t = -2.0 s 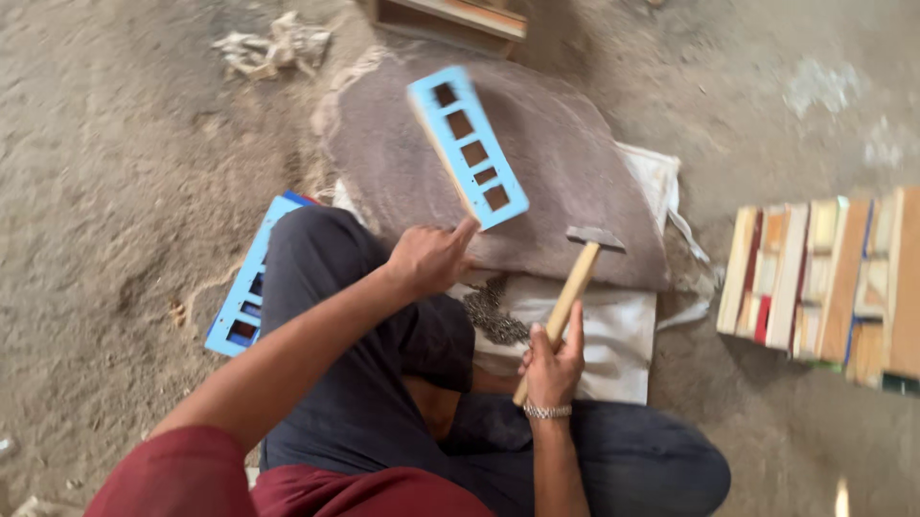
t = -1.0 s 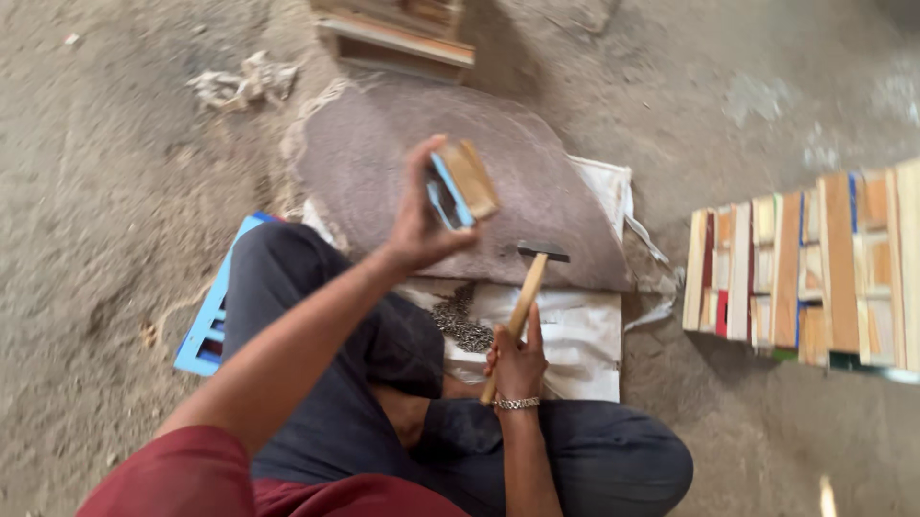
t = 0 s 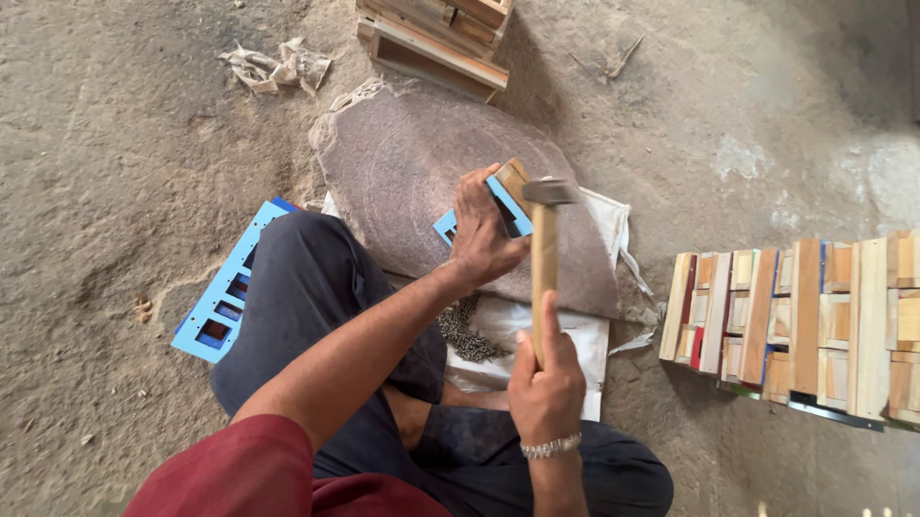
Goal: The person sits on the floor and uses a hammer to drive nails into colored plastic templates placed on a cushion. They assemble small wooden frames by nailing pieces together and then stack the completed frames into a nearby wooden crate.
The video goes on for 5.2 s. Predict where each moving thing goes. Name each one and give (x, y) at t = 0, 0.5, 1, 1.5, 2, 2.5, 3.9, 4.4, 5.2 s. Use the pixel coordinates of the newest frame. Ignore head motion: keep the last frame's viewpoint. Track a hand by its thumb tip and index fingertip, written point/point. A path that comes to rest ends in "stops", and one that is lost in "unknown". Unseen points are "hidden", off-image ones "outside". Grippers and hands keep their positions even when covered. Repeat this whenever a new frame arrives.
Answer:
hammer with wooden handle: (545, 256) (547, 254) (592, 303) (536, 319) (536, 319) (537, 323) (536, 326) (534, 299) (516, 280)
wooden box with blue cut-out plate: (489, 208) (490, 206) (456, 206) (439, 221) stops
left hand: (536, 234)/(495, 164) (532, 234)/(495, 166) (495, 237)/(512, 178) (489, 304)/(512, 263) (461, 353)/(461, 348) (459, 349)/(461, 350) (485, 231)/(489, 226) (491, 234)/(495, 232) (487, 232)/(492, 198)
right hand: (533, 335)/(571, 295) (534, 333)/(570, 293) (553, 343)/(597, 311) (528, 334)/(538, 314) (525, 333)/(536, 313) (525, 334)/(538, 313) (523, 339)/(541, 321) (505, 339)/(540, 311) (500, 326)/(524, 291)

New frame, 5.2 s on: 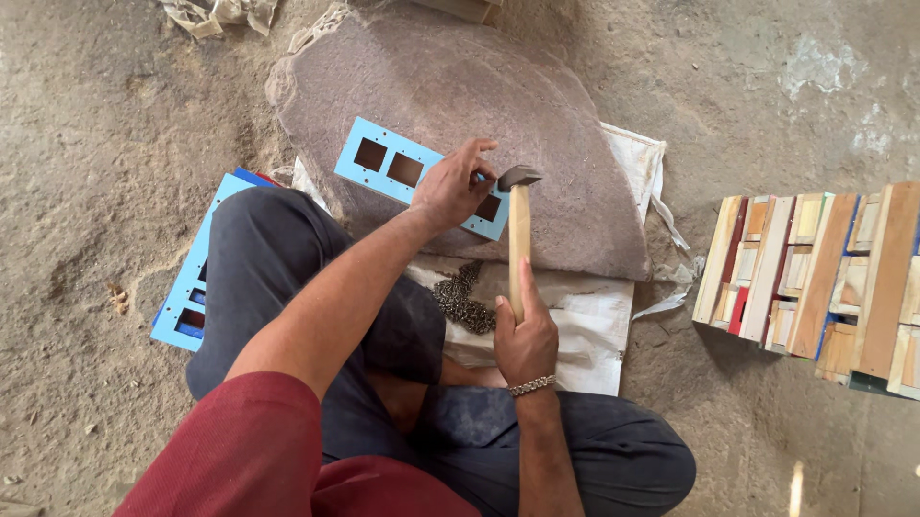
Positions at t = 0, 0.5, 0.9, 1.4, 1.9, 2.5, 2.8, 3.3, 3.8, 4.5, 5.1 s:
hammer with wooden handle: (519, 244) (521, 243) (515, 247) (777, 261) (590, 223) (518, 245) (553, 287) (546, 290) (546, 291) (549, 298) (559, 293)
left hand: (488, 185)/(491, 144) (489, 185)/(488, 141) (488, 186)/(487, 138) (475, 178)/(479, 130) (478, 178)/(482, 136) (477, 177)/(481, 139) (497, 199)/(501, 172) (463, 307)/(462, 302) (461, 303)/(462, 304) (456, 208)/(466, 203) (391, 127)/(405, 110)
right hand: (501, 298)/(528, 257) (504, 298)/(532, 257) (503, 300)/(530, 262) (612, 331)/(673, 306) (533, 293)/(576, 264) (498, 300)/(526, 262) (519, 322)/(560, 292) (523, 308)/(554, 282) (522, 307)/(556, 280) (526, 316)/(562, 290) (531, 321)/(570, 293)

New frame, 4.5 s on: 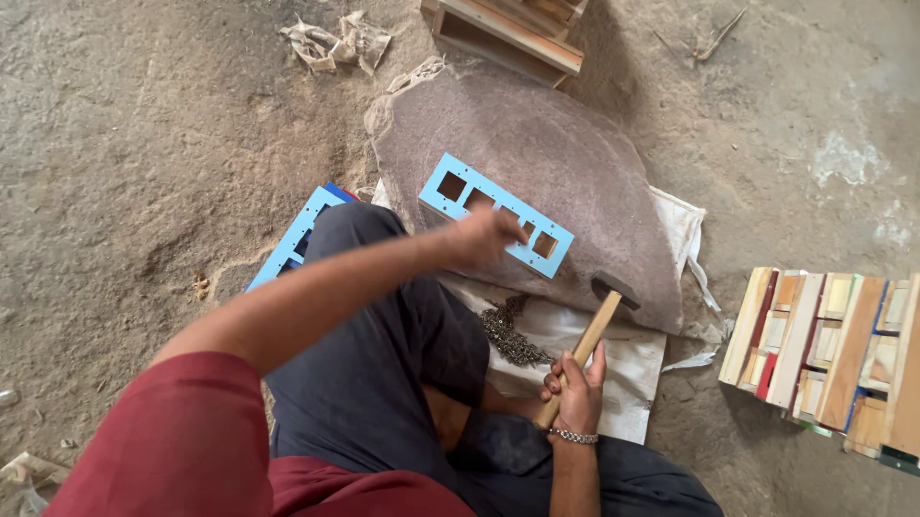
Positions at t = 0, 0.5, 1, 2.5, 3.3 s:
left hand: (513, 246)/(522, 243) (468, 167)/(482, 154) (620, 315)/(666, 281) (541, 319)/(529, 312) (464, 169)/(471, 168)

